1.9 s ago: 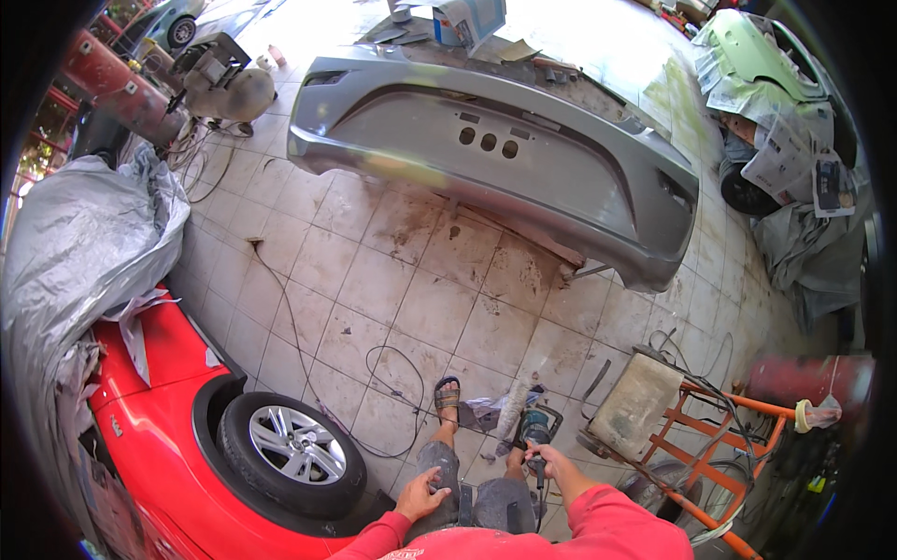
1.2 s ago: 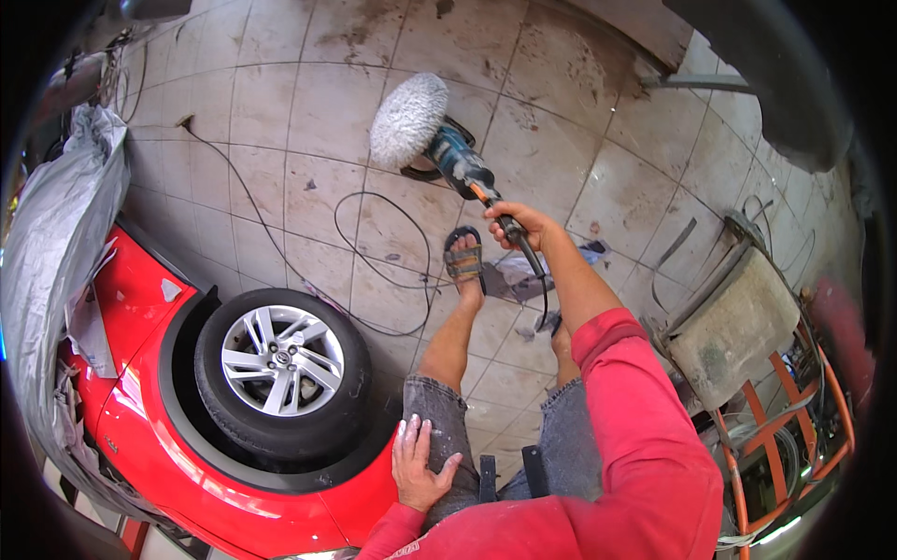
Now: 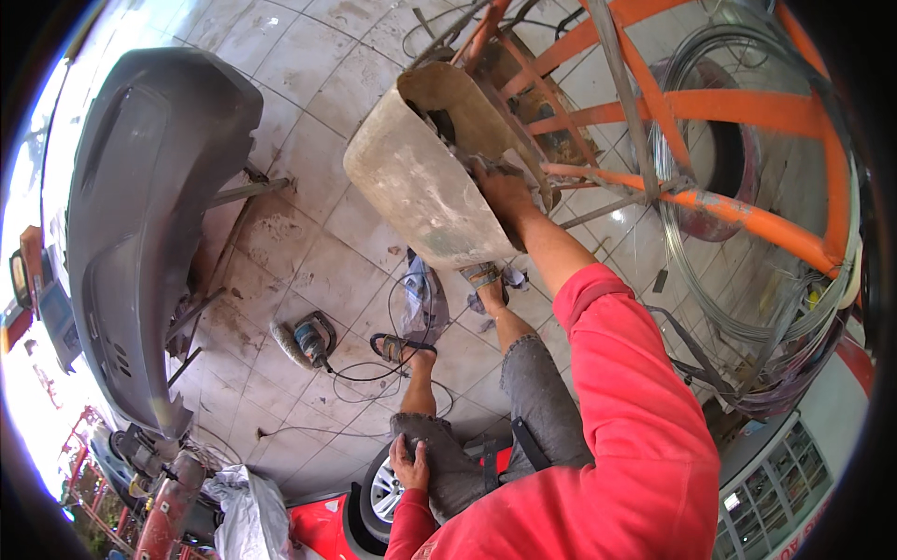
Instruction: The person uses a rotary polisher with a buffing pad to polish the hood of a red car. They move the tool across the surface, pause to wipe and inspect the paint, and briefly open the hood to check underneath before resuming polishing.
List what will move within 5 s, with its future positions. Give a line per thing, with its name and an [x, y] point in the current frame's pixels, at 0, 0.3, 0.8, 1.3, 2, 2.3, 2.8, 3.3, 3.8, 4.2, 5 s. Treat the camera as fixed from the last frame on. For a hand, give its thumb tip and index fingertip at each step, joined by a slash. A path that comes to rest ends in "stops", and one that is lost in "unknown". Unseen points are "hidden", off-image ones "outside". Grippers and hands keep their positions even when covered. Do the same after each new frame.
crumpled newspaper wad: [505, 168] [536, 131] [366, 457] [305, 530] [191, 466] [282, 454] [104, 406] [50, 371] hidden hidden hidden
flat rectangular sanding block: hidden hidden hidden hidden [66, 355] [85, 315] [68, 296] [78, 423] outside outside [703, 488]
left hand: [421, 444]/[402, 435] [428, 439]/[404, 427] [443, 452]/[389, 416] [316, 498]/[312, 490] [226, 456]/[224, 444] [305, 445]/[323, 440] [133, 407]/[136, 405] [97, 414]/[108, 387] outside outside/[594, 547] [713, 456]/[704, 454]
right hand: [487, 197]/[479, 171] [553, 155]/[557, 138] [411, 445]/[396, 408] [321, 532]/[271, 474] [120, 408]/[123, 404] [101, 285]/[88, 277] [85, 272]/[85, 257] [68, 367]/[103, 393] outside/[412, 540] outside [623, 546]/[621, 524]

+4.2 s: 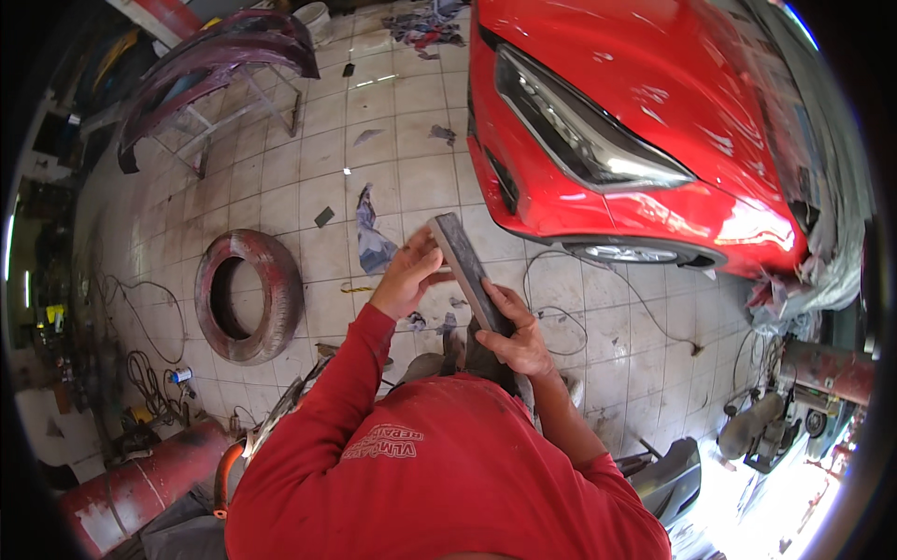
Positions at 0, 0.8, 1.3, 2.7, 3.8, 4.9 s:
flat rectangular sanding block: [469, 276] [319, 127] [348, 12] outside outside outside
red car hood: [652, 84] [652, 84] [652, 84] [611, 62] [638, 14] [624, 21]
left hand: [440, 256]/[449, 230] [306, 136]/[318, 138] [345, 40]/[357, 41] outside outside outside
right hand: [482, 337]/[482, 286] [473, 32]/[466, 49] [507, 22]/[499, 28] outside/[510, 14] unknown

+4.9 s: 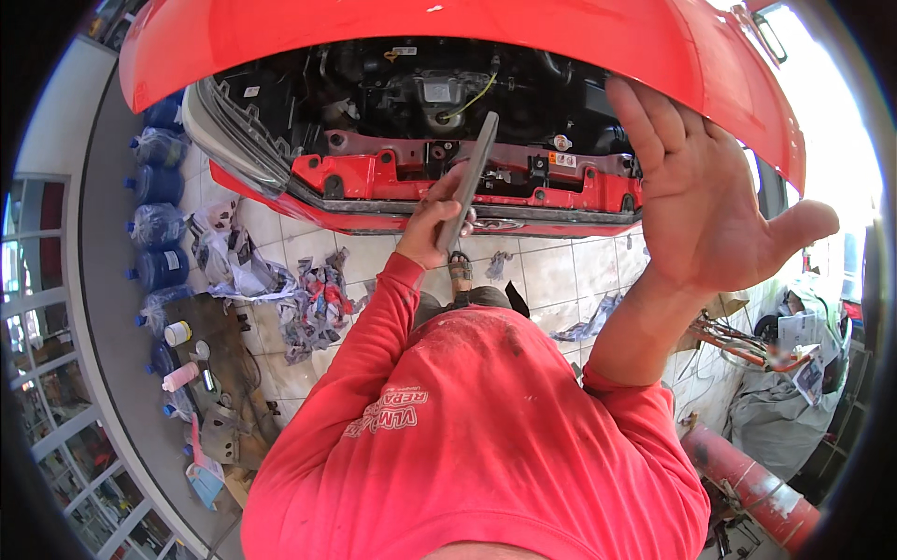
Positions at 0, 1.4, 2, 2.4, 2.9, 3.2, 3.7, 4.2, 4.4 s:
flat rectangular sanding block: [469, 179] hidden hidden hidden [489, 228] hidden hidden hidden hidden
red car hood: [491, 17] [473, 128] [478, 126] [481, 132] [478, 134] [479, 134] [474, 139] [473, 94] [471, 90]
left hand: [454, 212]/[462, 160] [478, 191]/[478, 180] [468, 209]/[470, 195] [463, 207]/[479, 202] [460, 204]/[498, 200] [463, 196]/[499, 195] [470, 194]/[494, 192] [449, 189]/[475, 190] [444, 192]/[472, 192]
right hand: [842, 225]/[695, 52] [580, 199]/[516, 195] [572, 203]/[511, 200] [571, 204]/[512, 196] [592, 210]/[538, 205] [591, 206]/[542, 204] [586, 210]/[541, 205] [535, 205]/[514, 206] [528, 208]/[510, 213]

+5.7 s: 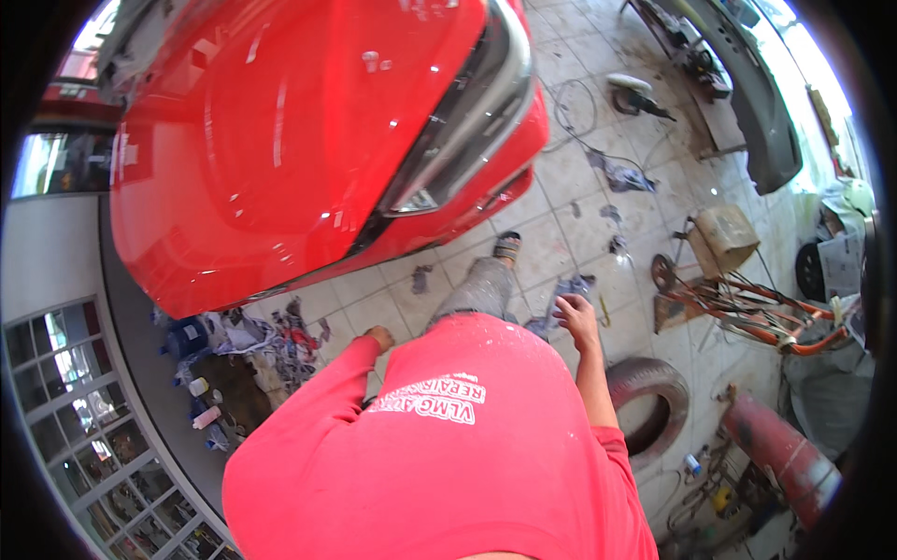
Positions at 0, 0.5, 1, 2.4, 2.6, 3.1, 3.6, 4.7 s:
rotary polisher with wool pad: [634, 98] [634, 98] [634, 98] [649, 91] [637, 104] [675, 84] [672, 70] outside
left hand: [388, 342]/[388, 340] [467, 254]/[467, 247] [487, 343]/[482, 343] [555, 306]/[548, 309] [579, 319]/[570, 320] [643, 188]/[615, 178] [642, 164]/[622, 159] [760, 41]/[745, 13]
right hand: [559, 301]/[560, 300] [591, 269]/[590, 269] [617, 227]/[618, 228] [652, 135]/[660, 145] [640, 155]/[644, 158] [704, 161]/[706, 166] [749, 162]/[743, 164] [678, 71]/[659, 66]

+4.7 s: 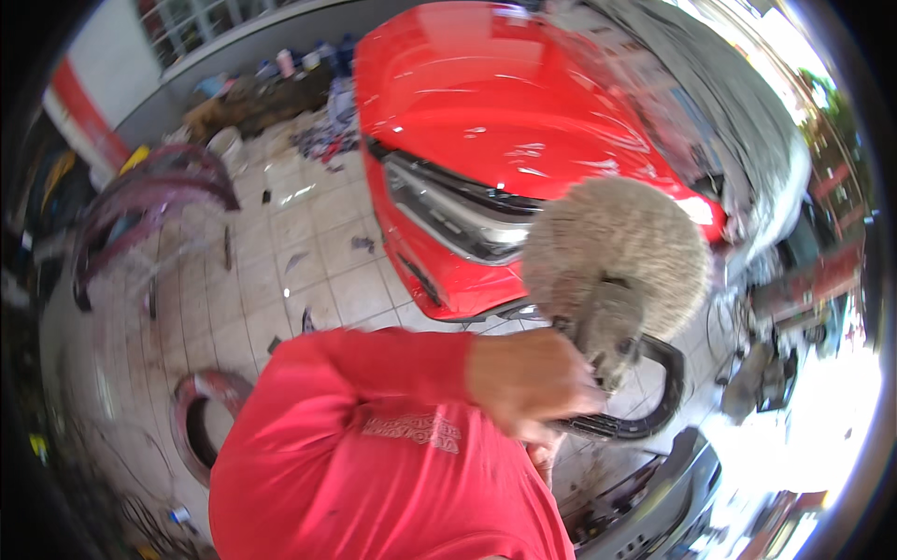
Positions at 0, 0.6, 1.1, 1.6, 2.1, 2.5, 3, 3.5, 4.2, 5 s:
rotary polisher with wool pad: [605, 336] [506, 264] [561, 244] [598, 245] [645, 235] [593, 255] [622, 248] [585, 258] [533, 270] [645, 227]
left hand: [563, 444]/[590, 409] [529, 284]/[539, 265] [595, 269]/[603, 253] [642, 270]/[654, 246] [686, 254]/[690, 240] [636, 283]/[652, 259] [661, 267]/[665, 258] [632, 285]/[645, 260] [590, 287]/[607, 259] [686, 251]/[695, 237]
right hand: [528, 412]/[536, 400] [494, 356]/[504, 356] [524, 337]/[526, 335] [576, 338]/[576, 334] [615, 312]/[617, 317] [567, 345]/[567, 339] [589, 326]/[593, 327] [561, 340]/[563, 334] [534, 351]/[536, 341] [628, 317]/[628, 324]

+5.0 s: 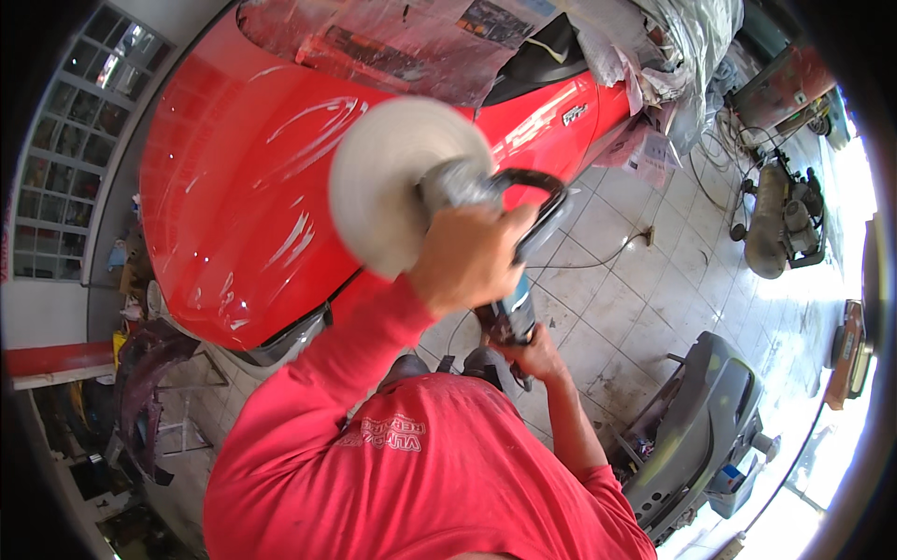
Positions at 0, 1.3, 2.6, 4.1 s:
rotary polisher with wool pad: [465, 203] [407, 269] [416, 298] [471, 225]
newspaper and plastic masking sheet: [406, 45] [406, 45] [403, 42] [382, 58]
left hand: [517, 251]/[528, 213] [451, 323]/[457, 269] [449, 351]/[456, 300] [525, 268]/[540, 209]
right hand: [492, 347]/[502, 347] [504, 170]/[504, 131] [456, 80]/[453, 76] [518, 356]/[523, 342]

